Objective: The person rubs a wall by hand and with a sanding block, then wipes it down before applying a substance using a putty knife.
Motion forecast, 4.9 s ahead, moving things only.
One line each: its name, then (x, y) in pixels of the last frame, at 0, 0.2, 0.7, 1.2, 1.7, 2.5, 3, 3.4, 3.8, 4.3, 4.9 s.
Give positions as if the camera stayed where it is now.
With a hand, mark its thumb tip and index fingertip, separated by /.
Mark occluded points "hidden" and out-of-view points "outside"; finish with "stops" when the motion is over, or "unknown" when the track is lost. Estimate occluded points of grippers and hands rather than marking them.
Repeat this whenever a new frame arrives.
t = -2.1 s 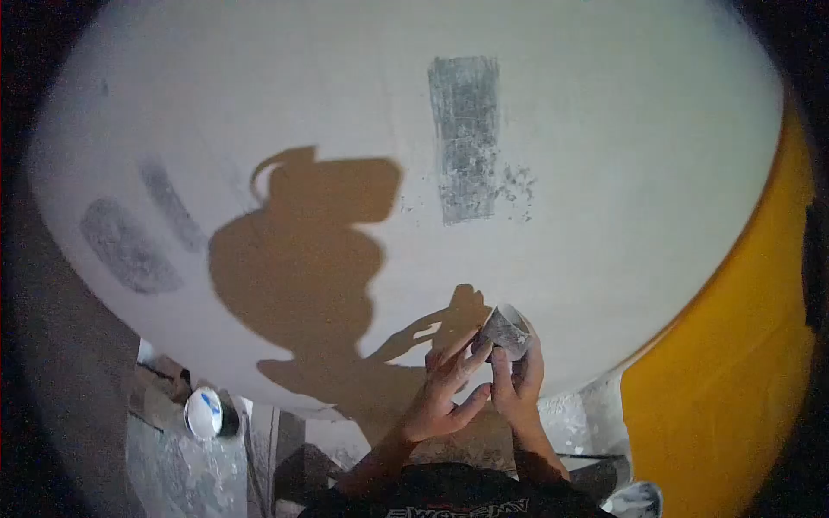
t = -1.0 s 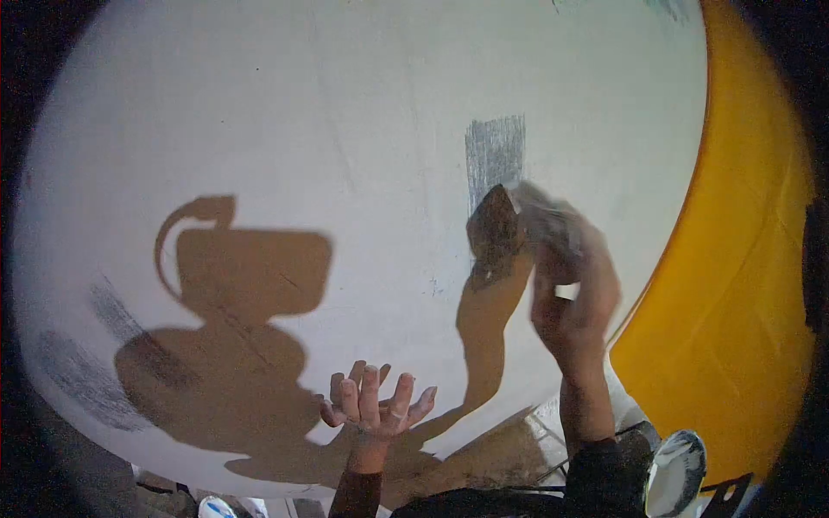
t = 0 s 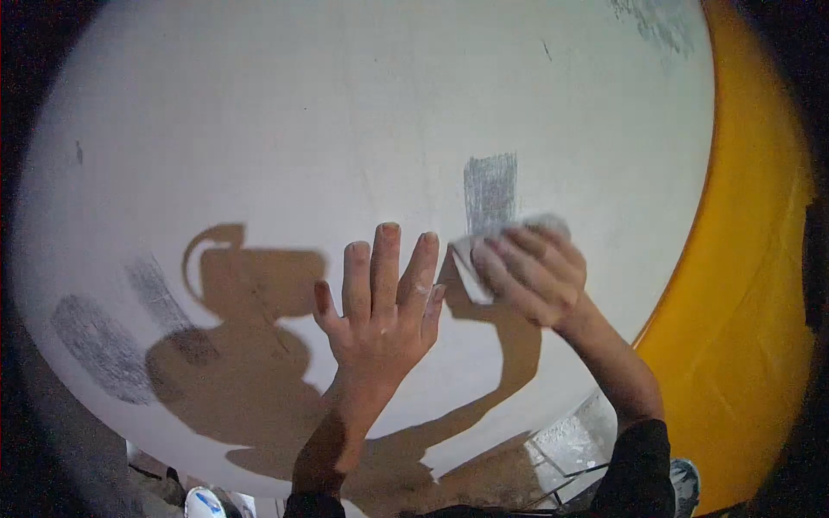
folded gray sandpaper pad: (508, 255) (505, 227) (495, 220) (543, 185) (528, 185) (544, 174) (490, 210) (481, 236) (470, 283) (478, 204) (473, 191)
left hand: (435, 294)/(425, 242) (431, 293)/(424, 242) (440, 294)/(417, 240) (442, 291)/(419, 240) (446, 291)/(426, 241) (451, 290)/(422, 235) (445, 287)/(407, 234) (430, 299)/(396, 250) (419, 305)/(385, 255) (425, 299)/(384, 247) (432, 308)/(388, 252)
right hand: (493, 263)/(483, 245) (498, 239)/(493, 210) (483, 212)/(502, 207) (532, 169)/(549, 195) (512, 174)/(536, 197) (528, 157)/(553, 179) (470, 234)/(486, 183) (464, 267)/(482, 220) (449, 301)/(469, 258) (461, 236)/(475, 187) (459, 227)/(464, 174)

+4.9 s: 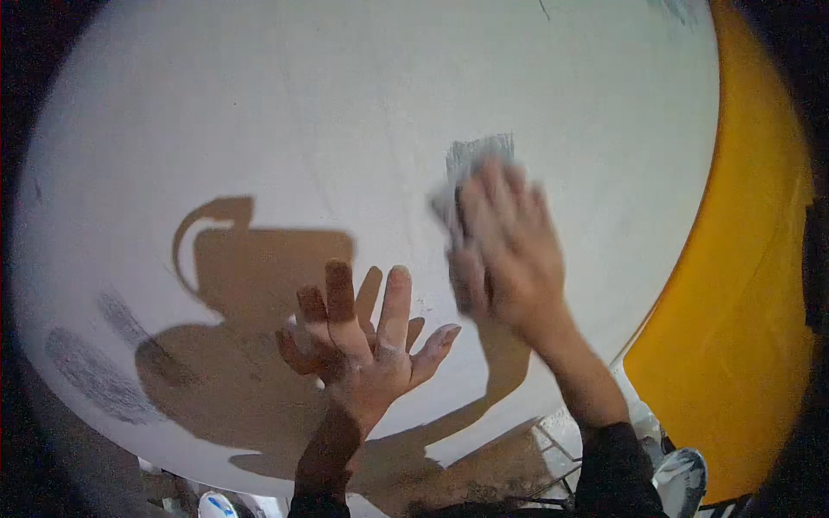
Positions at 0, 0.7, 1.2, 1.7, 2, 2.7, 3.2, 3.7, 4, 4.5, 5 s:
folded gray sandpaper pad: (473, 201) (502, 210) (413, 278) (417, 180) (404, 252) (449, 305) (493, 188) (500, 268) (517, 166) (509, 268) (492, 291)
left hand: (430, 329)/(376, 275) (458, 324)/(408, 264) (449, 343)/(386, 287) (399, 358)/(325, 302) (427, 359)/(358, 293) (427, 349)/(359, 279) (464, 347)/(410, 287) (483, 344)/(438, 282) (480, 310)/(465, 258) (442, 291)/(454, 247) (433, 295)/(446, 254)
right hand: (457, 242)/(460, 181) (486, 248)/(498, 190) (426, 327)/(401, 291) (424, 234)/(398, 189) (430, 294)/(390, 259) (446, 317)/(441, 285) (475, 231)/(487, 181) (485, 300)/(497, 264) (497, 232)/(514, 185) (488, 282)/(496, 247) (467, 313)/(481, 280)

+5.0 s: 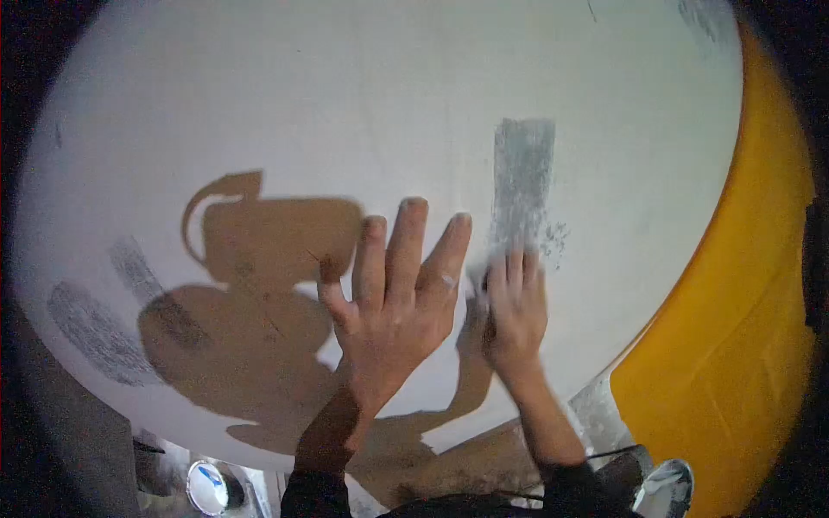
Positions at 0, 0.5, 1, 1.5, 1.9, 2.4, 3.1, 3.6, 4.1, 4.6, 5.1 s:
folded gray sandpaper pad: (503, 276) (545, 152) (526, 248) (529, 281) (524, 269) (577, 121) (520, 310) (516, 317) (525, 194) (506, 135) (520, 233)
left hand: (437, 274)/(456, 226) (446, 270)/(467, 220) (446, 269)/(466, 216) (471, 269)/(490, 216) (460, 265)/(476, 211) (474, 259)/(502, 208) (474, 268)/(485, 221) (545, 344)/(528, 309) (565, 232)/(565, 172) (555, 180)/(547, 121) (549, 255)/(547, 208)
right hand: (472, 298)/(492, 262) (513, 199)/(529, 158) (499, 272)/(517, 230) (504, 303)/(516, 271) (503, 289)/(512, 258) (556, 157)/(573, 103) (507, 335)/(516, 309) (562, 342)/(569, 317) (581, 313)/(587, 292) (552, 306)/(564, 275) (556, 308)/(569, 277)

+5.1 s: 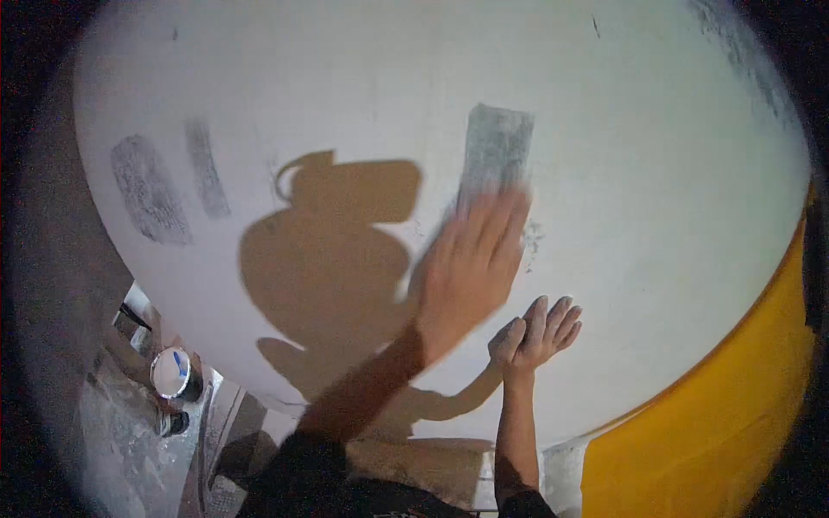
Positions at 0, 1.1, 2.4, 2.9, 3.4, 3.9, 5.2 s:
folded gray sandpaper pad: (490, 218) (437, 124) (360, 106) (349, 81) (318, 76) (331, 99) (309, 255)
left hand: (515, 251)/(519, 203) (472, 167)/(468, 115) (408, 148)/(384, 88) (393, 146)/(368, 88) (366, 125)/(334, 71) (383, 148)/(355, 90) (337, 281)/(322, 240)
right hand: (523, 321)/(545, 295) (521, 322)/(545, 296) (519, 324)/(544, 297) (517, 321)/(545, 294) (516, 320)/(546, 294) (515, 325)/(547, 299) (419, 223)/(436, 177)

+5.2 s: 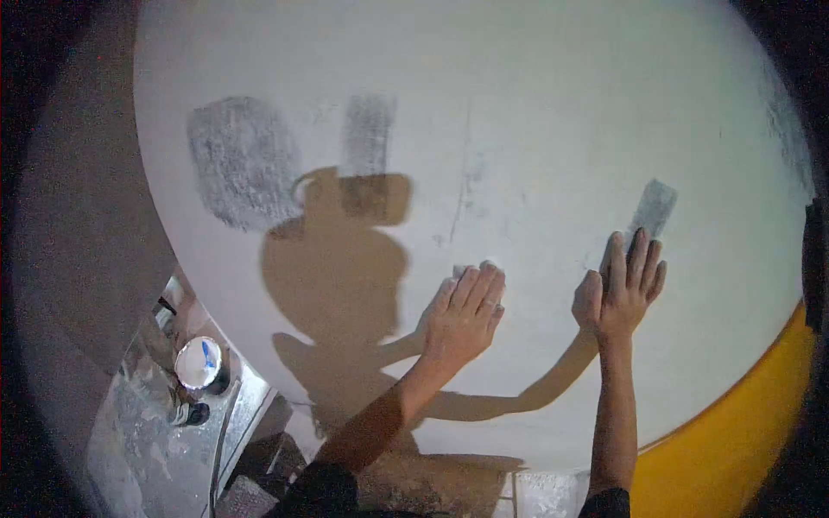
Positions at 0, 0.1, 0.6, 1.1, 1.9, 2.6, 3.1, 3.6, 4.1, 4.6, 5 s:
folded gray sandpaper pad: (474, 282) (481, 273) (469, 254) (493, 242) (559, 139) (639, 205) (426, 151) (342, 140) (566, 192) (643, 243) (623, 261)
left hand: (498, 310)/(496, 270) (502, 306)/(503, 266) (489, 290)/(489, 244) (505, 280)/(515, 236) (593, 188)/(576, 129) (628, 254)/(642, 199) (461, 211)/(464, 164) (440, 206)/(432, 183) (562, 240)/(579, 190) (621, 281)/(644, 245) (587, 264)/(616, 222)

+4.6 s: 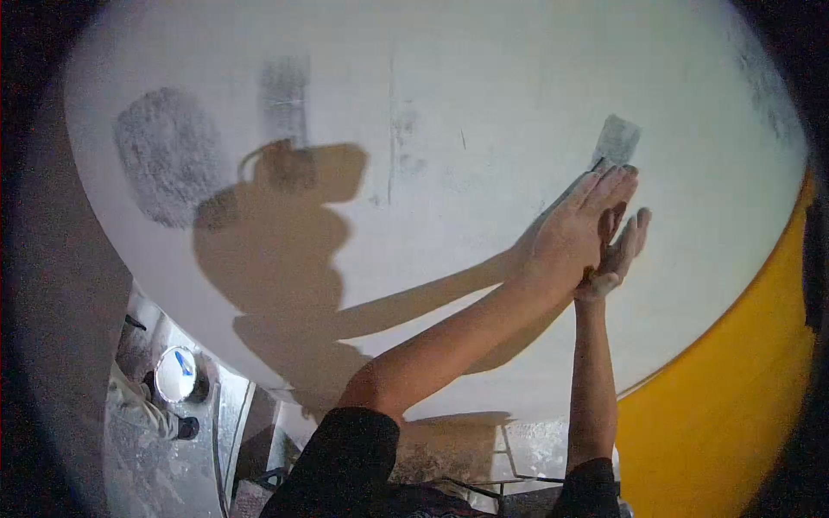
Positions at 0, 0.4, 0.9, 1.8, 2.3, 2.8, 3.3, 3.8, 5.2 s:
folded gray sandpaper pad: (609, 181) (590, 202) (611, 181) (401, 101) (525, 111) (599, 168) (468, 168) (401, 161) (485, 201)
left hand: (588, 225)/(611, 184) (548, 207)/(578, 156) (345, 193)/(315, 136) (333, 204)/(293, 143) (359, 211)/(301, 142) (377, 218)/(316, 146) (362, 222)/(278, 145) (358, 234)/(272, 149) (353, 227)/(294, 155)
right hand: (618, 278)/(631, 212) (573, 227)/(608, 188) (580, 188)/(618, 158) (363, 127)/(367, 74) (503, 147)/(478, 102) (581, 193)/(557, 151) (452, 209)/(422, 180) (382, 211)/(366, 189) (469, 239)/(439, 207)

